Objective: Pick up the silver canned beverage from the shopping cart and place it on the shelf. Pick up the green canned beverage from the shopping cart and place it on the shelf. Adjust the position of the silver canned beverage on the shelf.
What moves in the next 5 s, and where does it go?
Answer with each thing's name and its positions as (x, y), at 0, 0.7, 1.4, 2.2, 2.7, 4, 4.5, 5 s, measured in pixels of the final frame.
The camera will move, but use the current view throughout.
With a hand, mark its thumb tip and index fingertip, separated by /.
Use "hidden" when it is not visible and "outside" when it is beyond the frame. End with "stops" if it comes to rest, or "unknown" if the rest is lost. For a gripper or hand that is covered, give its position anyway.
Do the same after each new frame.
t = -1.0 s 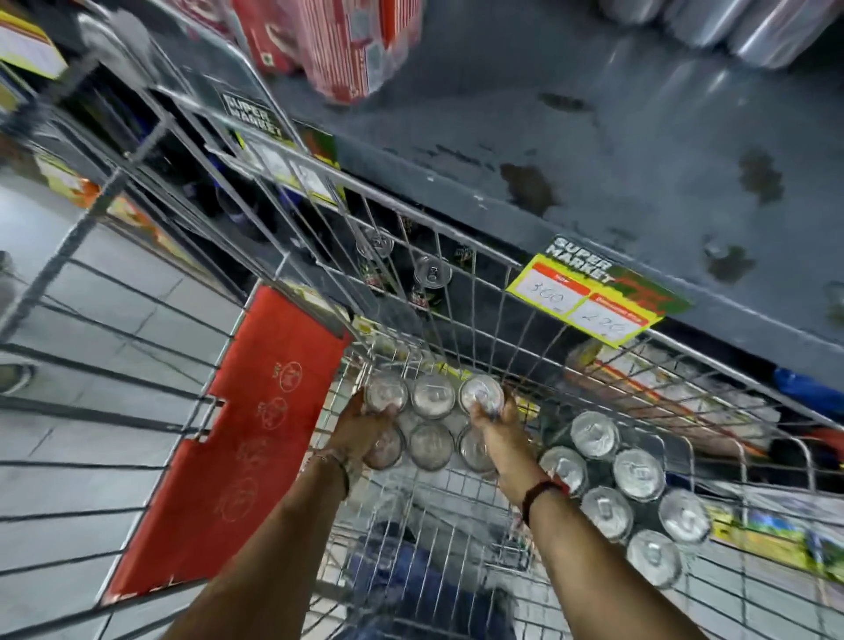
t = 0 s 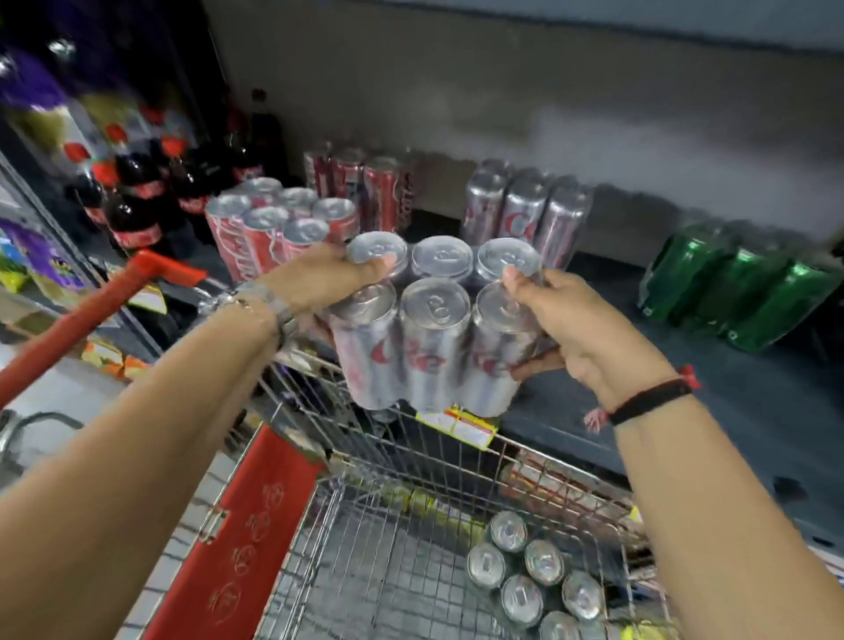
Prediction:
silver Diet Coke six-pack: (435, 330) (463, 297) stops
green can six-pack: (530, 581) (530, 581) (530, 586) (610, 520) (743, 385) (748, 395) (746, 394) (769, 400)
left hand: (395, 254)/(385, 273) (379, 256)/(389, 277) (513, 565)/(507, 545) (567, 466)/(552, 469) (705, 328)/(670, 341) (666, 454)/(640, 401) (669, 451)/(639, 398) (429, 362)/(379, 309)
right hand: (500, 265)/(496, 282) (583, 306)/(571, 313) (551, 593)/(578, 593) (654, 481)/(666, 484) (812, 329)/(829, 350) (745, 476)/(798, 444) (749, 475)/(803, 448) (515, 386)/(551, 337)

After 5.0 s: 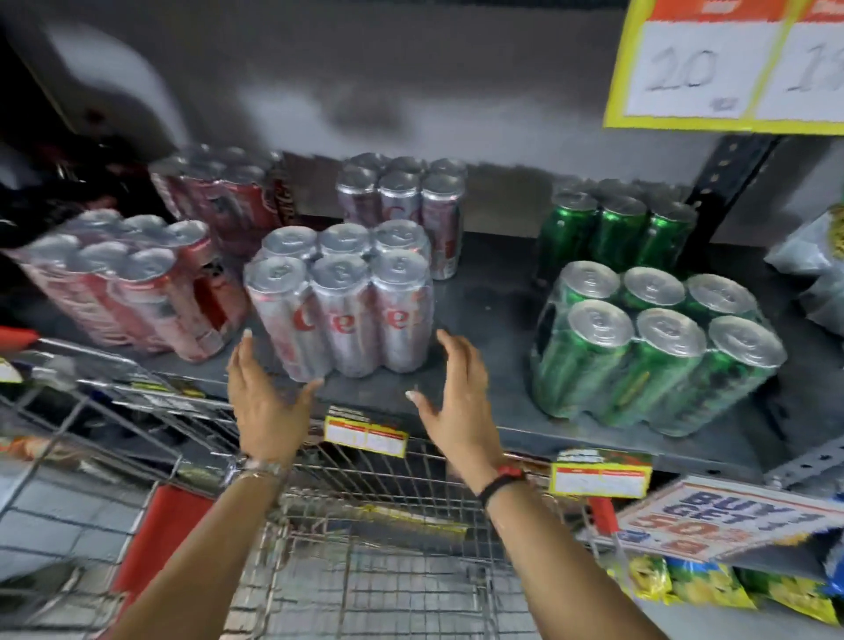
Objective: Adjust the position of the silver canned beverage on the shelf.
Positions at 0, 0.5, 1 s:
silver Diet Coke six-pack: (343, 300) (366, 309) (369, 309)
left hand: (321, 379)/(253, 334) (322, 380)/(301, 336) (324, 381)/(306, 346)
right hand: (409, 387)/(438, 329) (388, 375)/(427, 345) (383, 388)/(431, 351)

